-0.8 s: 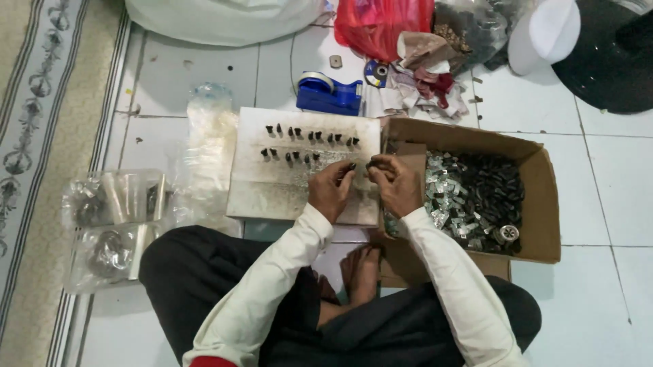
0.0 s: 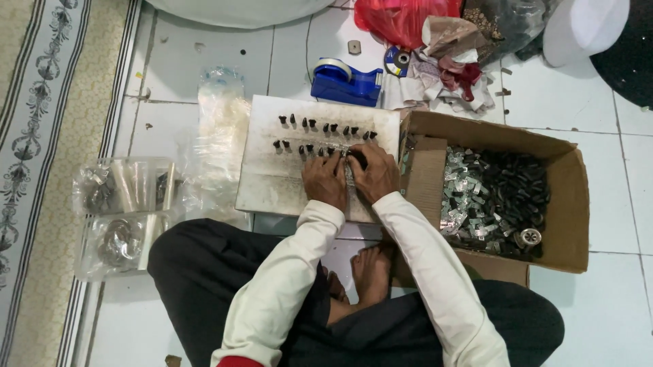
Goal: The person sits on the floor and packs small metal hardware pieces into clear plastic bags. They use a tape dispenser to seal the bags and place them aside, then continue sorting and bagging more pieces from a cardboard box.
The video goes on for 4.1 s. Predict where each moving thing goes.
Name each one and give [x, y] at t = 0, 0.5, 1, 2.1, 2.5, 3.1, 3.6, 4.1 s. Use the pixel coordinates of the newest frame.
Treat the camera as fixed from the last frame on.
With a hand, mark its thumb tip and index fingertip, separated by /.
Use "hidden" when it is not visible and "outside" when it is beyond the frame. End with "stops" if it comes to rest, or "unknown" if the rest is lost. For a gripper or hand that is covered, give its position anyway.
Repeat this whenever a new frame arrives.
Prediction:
small black hardware piece: hidden hidden hidden hidden hidden hidden [509, 160] [366, 168]
small black hardware piece: hidden hidden hidden hidden hidden hidden [520, 158] [409, 162]
left hand: [341, 159]/[336, 155] [344, 161]/[337, 157] [341, 170]/[332, 162] [495, 171]/[493, 170] [506, 168]/[510, 167] [507, 164]/[510, 157] [510, 166]/[509, 154] [367, 173]/[367, 163]
right hand: [350, 156]/[350, 149] [350, 160]/[351, 148] [365, 164]/[367, 149] [538, 181]/[538, 173] [533, 180]/[531, 173] [542, 177]/[545, 172] [522, 163]/[518, 153] [406, 166]/[408, 154]

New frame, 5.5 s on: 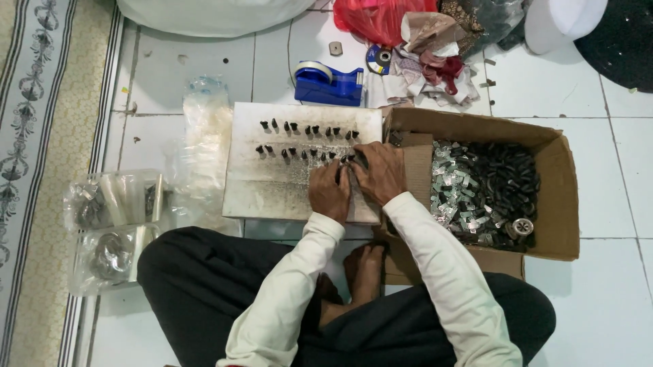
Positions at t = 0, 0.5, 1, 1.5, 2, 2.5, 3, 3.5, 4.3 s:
clear plastic bag: hidden hidden hidden hidden hidden hidden [208, 177] [288, 173] [292, 181]
left hand: [345, 169]/[338, 163] [355, 204]/[348, 199] [328, 212]/[323, 207] [199, 169]/[190, 167] [210, 174]/[200, 166] [201, 159]/[184, 167] [178, 156]/[183, 143] [262, 161]/[276, 142] [270, 142]/[268, 148]
right hand: [356, 165]/[356, 149] [369, 189]/[376, 171] [363, 184]/[367, 168] [217, 201]/[220, 181] [221, 199]/[227, 192] [213, 196]/[210, 186] [228, 161]/[222, 150] [302, 154]/[293, 148] [305, 156]/[306, 153]

